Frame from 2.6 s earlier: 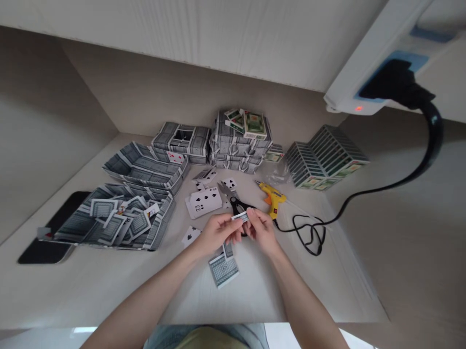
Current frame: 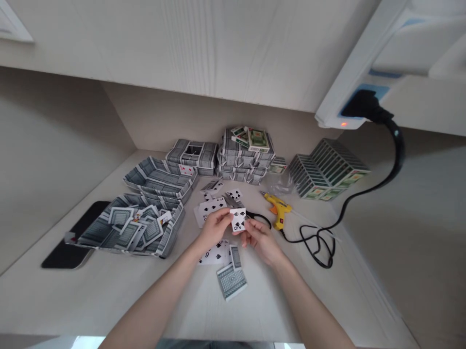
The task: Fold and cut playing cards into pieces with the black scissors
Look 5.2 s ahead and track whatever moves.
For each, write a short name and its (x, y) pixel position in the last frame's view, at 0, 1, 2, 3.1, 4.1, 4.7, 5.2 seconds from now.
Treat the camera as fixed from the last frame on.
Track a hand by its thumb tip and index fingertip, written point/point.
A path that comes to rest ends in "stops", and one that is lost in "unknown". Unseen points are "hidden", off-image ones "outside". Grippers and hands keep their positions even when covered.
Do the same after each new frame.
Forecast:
black scissors: (246, 212) (242, 220) (245, 217) (231, 237) stops
half playing card piece: (238, 219) (218, 206) (218, 200) (205, 198) (216, 204) stops
left hand: (234, 215)/(237, 218) (219, 202)/(217, 216) (214, 201)/(215, 213) (203, 196)/(207, 210) (214, 203)/(215, 218) stops
right hand: (247, 223)/(241, 230) (252, 228)/(253, 213) (251, 222)/(253, 219) (244, 244)/(222, 240) (231, 240)/(220, 237) (226, 244)/(221, 240) (225, 245)/(220, 242)

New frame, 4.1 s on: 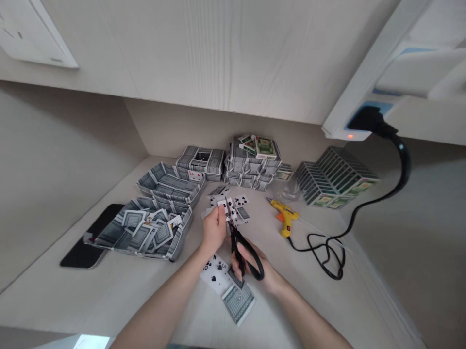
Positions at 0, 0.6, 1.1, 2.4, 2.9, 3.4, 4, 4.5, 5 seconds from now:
black scissors: (240, 244) (239, 244) (239, 245) (253, 230) (262, 221) (263, 221) (261, 217) stops
small gray-backed card strip: (242, 213) (242, 213) (242, 213) (242, 213) (242, 213) (242, 213) (245, 220) (240, 216) (245, 224)
left hand: (223, 208)/(223, 222) (222, 208)/(223, 222) (222, 208)/(223, 222) (222, 207)/(226, 215) (228, 213)/(228, 202) (241, 225)/(243, 214) (243, 220)/(246, 218) (238, 214)/(237, 219) (245, 227)/(242, 232)
right hand: (240, 245)/(228, 242) (235, 248)/(229, 245) (234, 249)/(229, 247) (247, 231)/(244, 228) (258, 220)/(256, 218) (258, 219)/(257, 218) (258, 219)/(255, 218) (250, 227)/(257, 210) (252, 229)/(252, 215)

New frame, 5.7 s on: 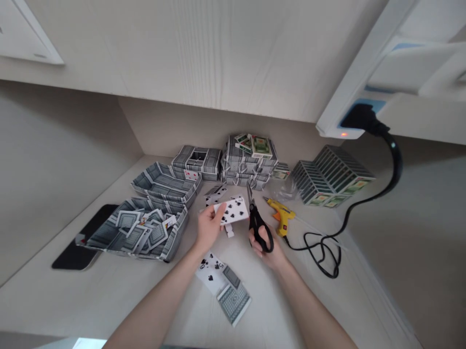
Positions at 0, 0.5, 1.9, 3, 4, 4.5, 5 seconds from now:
black scissors: (257, 221) (246, 241) stops
spade playing card: (232, 210) (211, 200) (226, 208) stops
left hand: (226, 207)/(224, 216) (205, 199)/(208, 206) (221, 205)/(221, 213) stops
right hand: (260, 228)/(250, 225) (252, 251)/(239, 242) (254, 254)/(234, 247) (260, 250)/(236, 252) (264, 249)/(232, 247) (270, 244)/(232, 247) (264, 249)/(232, 246)

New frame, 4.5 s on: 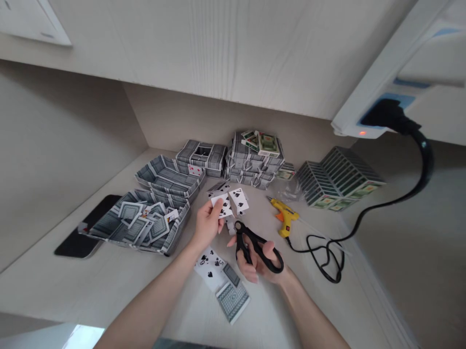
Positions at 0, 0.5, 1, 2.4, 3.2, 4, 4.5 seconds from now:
right hand: (273, 243)/(234, 244) (267, 248)/(233, 242) (265, 249)/(234, 243) (257, 252)/(232, 241) (251, 253)/(232, 240) (248, 250)/(232, 240) (244, 247)/(231, 239)

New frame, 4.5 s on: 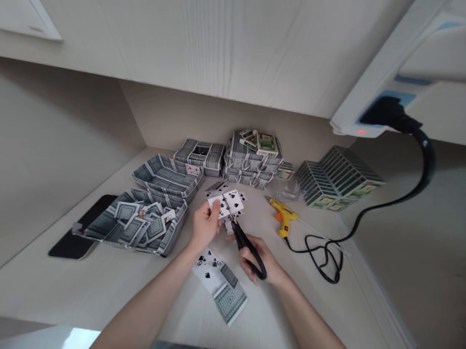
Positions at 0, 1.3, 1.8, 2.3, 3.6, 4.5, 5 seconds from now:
black scissors: (243, 241) (253, 220) stops
spade playing card: (226, 205) (228, 207) (239, 217) (247, 224) (244, 227) stops
left hand: (221, 201)/(220, 212) (233, 210)/(229, 209) (234, 215)/(231, 229) (248, 237)/(249, 220) (245, 223)/(246, 226) (242, 220)/(242, 226) (242, 220)/(243, 225)
right hand: (241, 248)/(229, 240) (259, 232)/(257, 214) (250, 232)/(256, 210) (247, 236)/(246, 218) (247, 231)/(245, 234) (243, 234)/(243, 242) (244, 231)/(242, 240)

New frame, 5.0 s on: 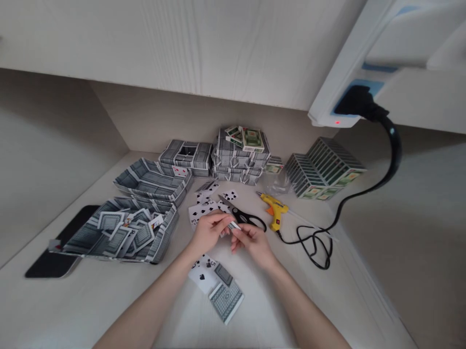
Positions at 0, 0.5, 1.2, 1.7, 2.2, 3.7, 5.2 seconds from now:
spade playing card: (234, 227) (233, 235) (232, 232) (234, 231) (233, 232) (234, 237) (221, 214)
left hand: (232, 219)/(235, 223) (235, 222)/(238, 229) (234, 223)/(235, 231) (236, 222)/(239, 227) (237, 223)/(239, 228) (236, 223)/(240, 227) (225, 211)/(224, 218)
right hand: (235, 230)/(234, 239) (236, 231)/(229, 241) (232, 234)/(231, 245) (233, 234)/(234, 248) (234, 235)/(232, 247) (239, 232)/(231, 246) (248, 225)/(249, 220)

